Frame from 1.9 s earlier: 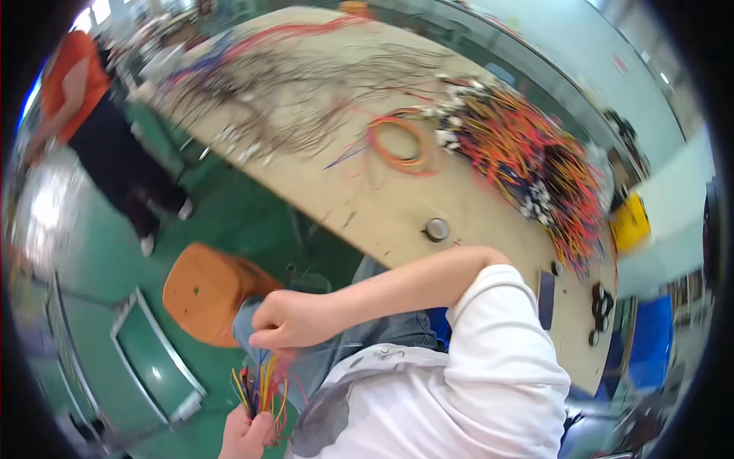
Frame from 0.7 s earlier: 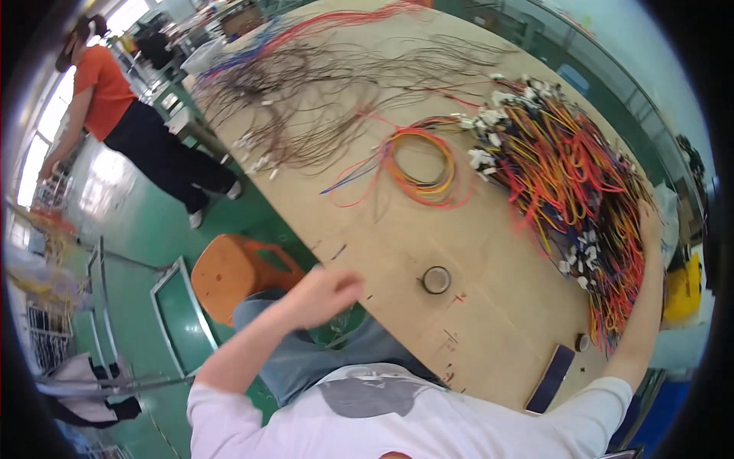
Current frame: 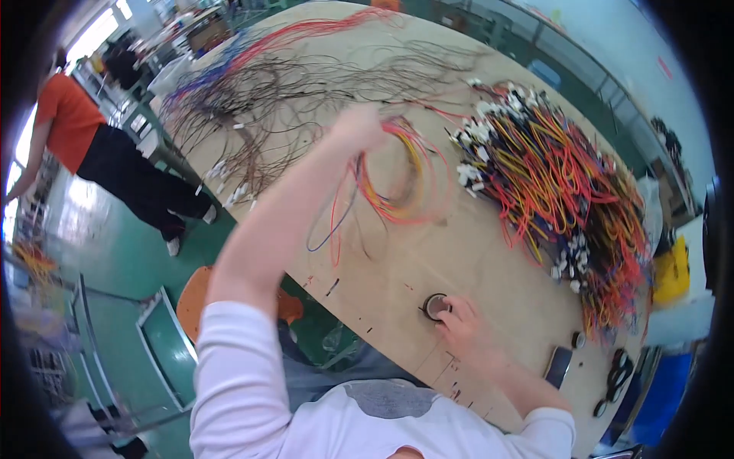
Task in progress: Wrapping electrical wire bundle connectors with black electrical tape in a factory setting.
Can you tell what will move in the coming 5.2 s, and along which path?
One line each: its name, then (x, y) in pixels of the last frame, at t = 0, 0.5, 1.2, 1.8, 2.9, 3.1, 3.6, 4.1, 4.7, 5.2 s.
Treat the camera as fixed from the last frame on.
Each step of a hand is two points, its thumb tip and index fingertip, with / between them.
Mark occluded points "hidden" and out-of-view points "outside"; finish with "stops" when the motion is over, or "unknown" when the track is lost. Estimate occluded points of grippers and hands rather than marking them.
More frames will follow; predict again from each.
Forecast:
black electrical tape roll: (437, 306) (527, 332) (483, 290) (476, 315) (478, 360) (469, 356) (476, 354) (473, 347) stops
coiled multicolored wire harness with white connectors: (390, 172) (376, 289) (392, 296) (388, 297) (409, 304) (394, 301) (398, 297) (390, 294) (392, 294) (397, 295)
left hand: (378, 138)/(370, 133) (384, 339)/(382, 314) (445, 328)/(451, 312) (438, 318)/(447, 311) (452, 353)/(451, 351) (442, 339)/(440, 340) (449, 333)/(450, 330) (446, 319)/(441, 320) (447, 311)/(441, 315) (448, 313)/(442, 316)
right hand: (443, 330)/(445, 316) (518, 348)/(522, 346) (480, 306)/(485, 300) (464, 334)/(477, 327) (468, 382)/(477, 368) (466, 367)/(468, 355) (466, 345)/(461, 351) (463, 329)/(461, 340) stops

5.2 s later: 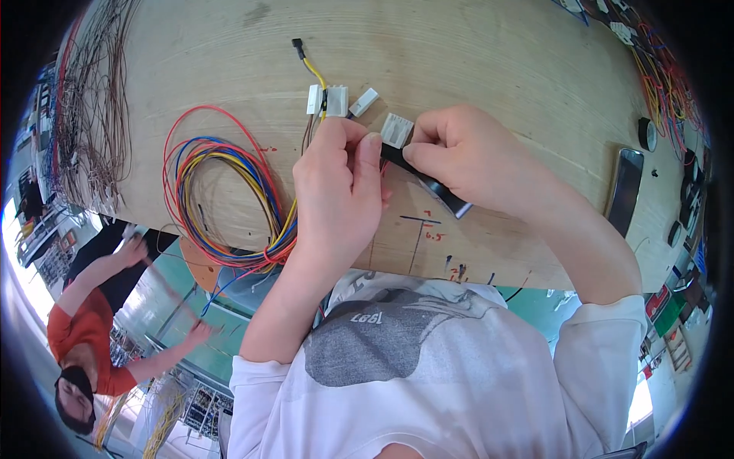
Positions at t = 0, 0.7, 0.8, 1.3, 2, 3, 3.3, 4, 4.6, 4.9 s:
black electrical tape roll: (447, 196) (447, 191) (446, 189) (454, 204) (386, 226) (227, 159) (327, 178) (426, 290) (419, 204) (411, 201)
coiled multicolored wire harness with white connectors: (241, 195) (239, 196) (239, 197) (230, 203) (224, 221) (180, 248) (177, 243) (204, 238) (224, 214) (220, 214)
left hand: (376, 142)/(368, 151) (375, 136)/(367, 140) (379, 134)/(369, 136) (379, 148)/(382, 155) (344, 165)/(414, 204) (227, 203)/(296, 161) (251, 205)/(323, 176) (373, 263)/(360, 257) (363, 155)/(358, 157) (348, 155)/(343, 154)
right hand: (419, 153)/(426, 168) (425, 148)/(434, 162) (425, 144)/(434, 158) (441, 172)/(446, 175) (376, 228)/(355, 199) (411, 150)/(389, 92) (392, 216)/(334, 173) (440, 299)/(413, 245) (398, 171)/(406, 188) (394, 164)/(411, 181)

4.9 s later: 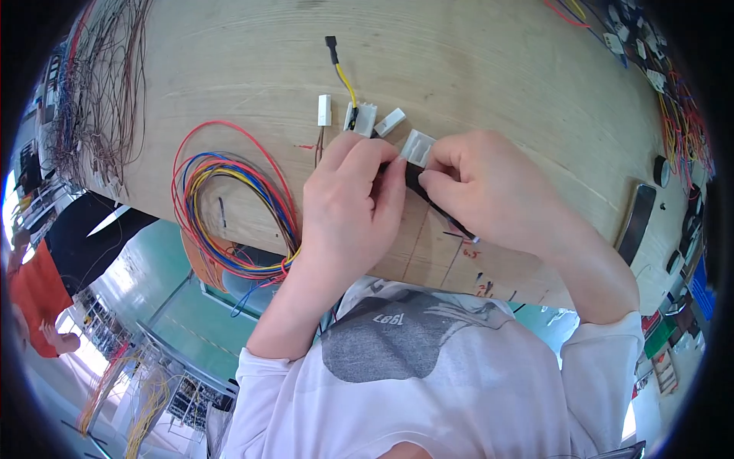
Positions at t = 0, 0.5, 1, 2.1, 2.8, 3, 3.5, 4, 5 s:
black electrical tape roll: (452, 218) (461, 215) (457, 213) (457, 211) (460, 206) (455, 205) (456, 202) (425, 252) (319, 174)
coiled multicolored wire harness with white connectors: (248, 212) (254, 209) (252, 211) (242, 212) (246, 212) (245, 212) (239, 212) (218, 238) (225, 234)
left hand: (394, 164)/(390, 163) (405, 172)/(404, 165) (404, 175)/(408, 160) (388, 164)/(388, 156) (391, 150)/(387, 151) (388, 150)/(384, 151) (388, 148)/(388, 144) (378, 221)/(381, 202) (327, 199)/(368, 160)
right hand: (441, 180)/(452, 197) (443, 174)/(449, 189) (437, 171)/(445, 187) (439, 170)/(446, 183) (442, 161)/(447, 176) (437, 157)/(447, 172) (440, 150)/(447, 140) (419, 227)/(407, 207) (429, 271)/(429, 236)

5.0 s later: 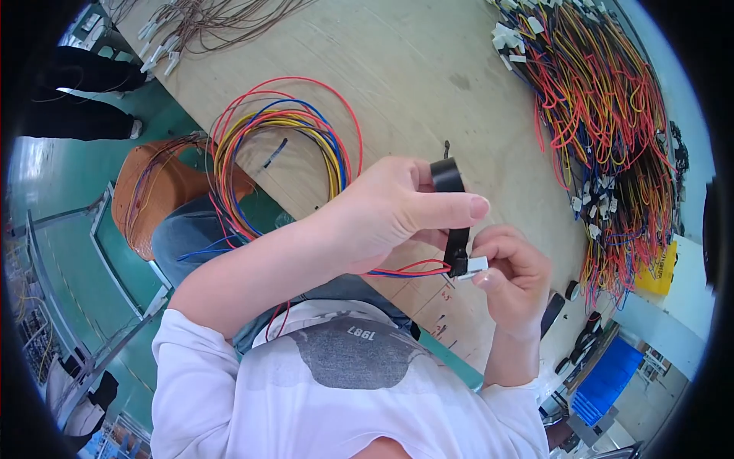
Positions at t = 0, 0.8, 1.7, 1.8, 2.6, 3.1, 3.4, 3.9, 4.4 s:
black electrical tape roll: (448, 186) (409, 329) (420, 320) (418, 321) (435, 292) (444, 297) (431, 280) (415, 285) (490, 305)
coiled multicolored wire harness with white connectors: (287, 172) (324, 201) (308, 223) (307, 225) (339, 265) (317, 236) (315, 234) (312, 265) (440, 205)
left hand: (479, 201)/(468, 197) (424, 325)/(432, 300) (424, 306)/(432, 291) (422, 308)/(430, 291) (417, 304)/(430, 277) (427, 271)/(424, 257) (403, 269)/(383, 250) (311, 261)/(302, 252) (446, 223)/(477, 209)
right hand: (474, 277)/(477, 257) (460, 251)/(450, 242) (449, 245)/(440, 241) (450, 245)/(441, 243) (456, 237)/(449, 231) (455, 243)/(447, 237) (460, 241)/(452, 238) (463, 245)/(451, 241) (546, 283)/(529, 265)

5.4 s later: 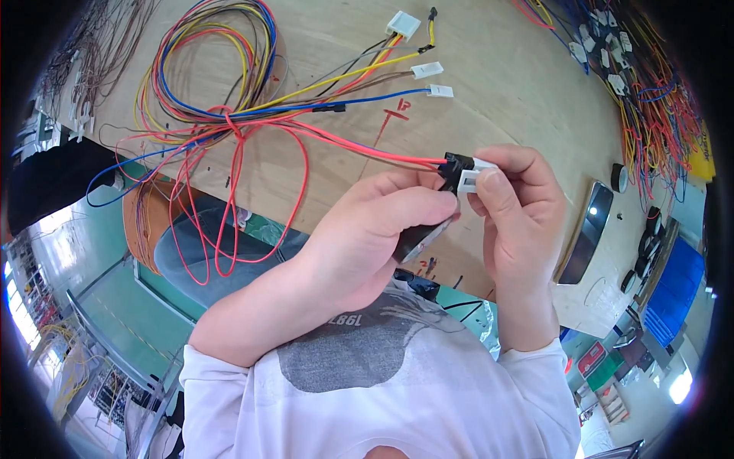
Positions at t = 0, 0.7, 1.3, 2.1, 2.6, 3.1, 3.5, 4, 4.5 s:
black electrical tape roll: (422, 238) (435, 264) (437, 240) (432, 178) (425, 127) (424, 244) (412, 162) (356, 126) (416, 174)
coiled multicolored wire harness with white connectors: (239, 98) (236, 102) (230, 105) (220, 104) (233, 106) (230, 106) (226, 112) (232, 124) (230, 134)
left hand: (445, 207)/(459, 191) (462, 204)/(459, 203) (458, 206)/(450, 205) (435, 214)/(430, 167) (438, 158)/(440, 130) (428, 185)/(427, 174) (415, 217)/(400, 153) (388, 175)/(415, 134) (422, 224)/(398, 194)
right hand: (487, 176)/(482, 157) (480, 169)/(478, 151) (481, 178)/(482, 158) (481, 182)/(478, 160) (470, 198)/(470, 164) (463, 186)/(466, 156) (464, 193)/(464, 159) (487, 185)/(479, 155) (484, 197)/(474, 158)

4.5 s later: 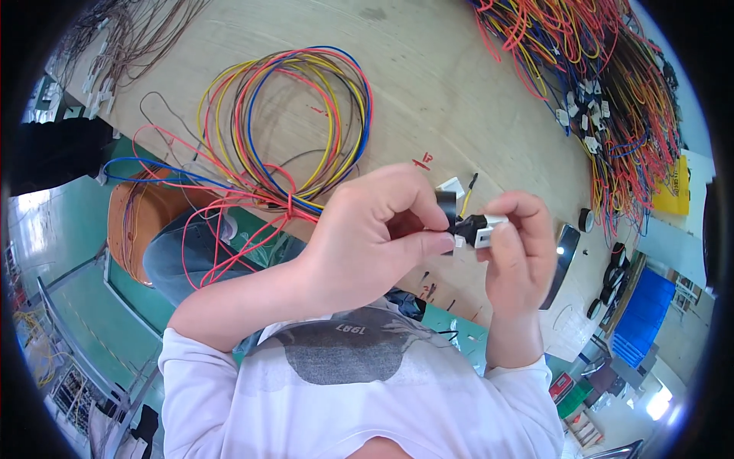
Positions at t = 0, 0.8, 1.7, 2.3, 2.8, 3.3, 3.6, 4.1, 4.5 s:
black electrical tape roll: (445, 215) (422, 192) (434, 191) (415, 243) (417, 201) (366, 236) (420, 180) (421, 233) (357, 187)
coiled multicolored wire harness with white connectors: (289, 155) (267, 143) (272, 173) (270, 169) (268, 165) (258, 167) (277, 168) (287, 174) (289, 172)
left hand: (445, 252)/(431, 228) (415, 235)/(418, 182) (447, 255)/(459, 192) (430, 242)/(421, 222) (410, 249)/(410, 178) (373, 289)/(405, 190) (428, 247)/(427, 138) (432, 251)/(429, 179) (397, 273)/(403, 178)
right hand: (491, 234)/(485, 206) (432, 236)/(445, 215) (464, 233)/(485, 224) (482, 219)/(489, 182) (442, 215)/(454, 196) (504, 195)/(496, 184) (468, 216)/(479, 205) (530, 203)/(527, 196) (585, 187)/(565, 192)

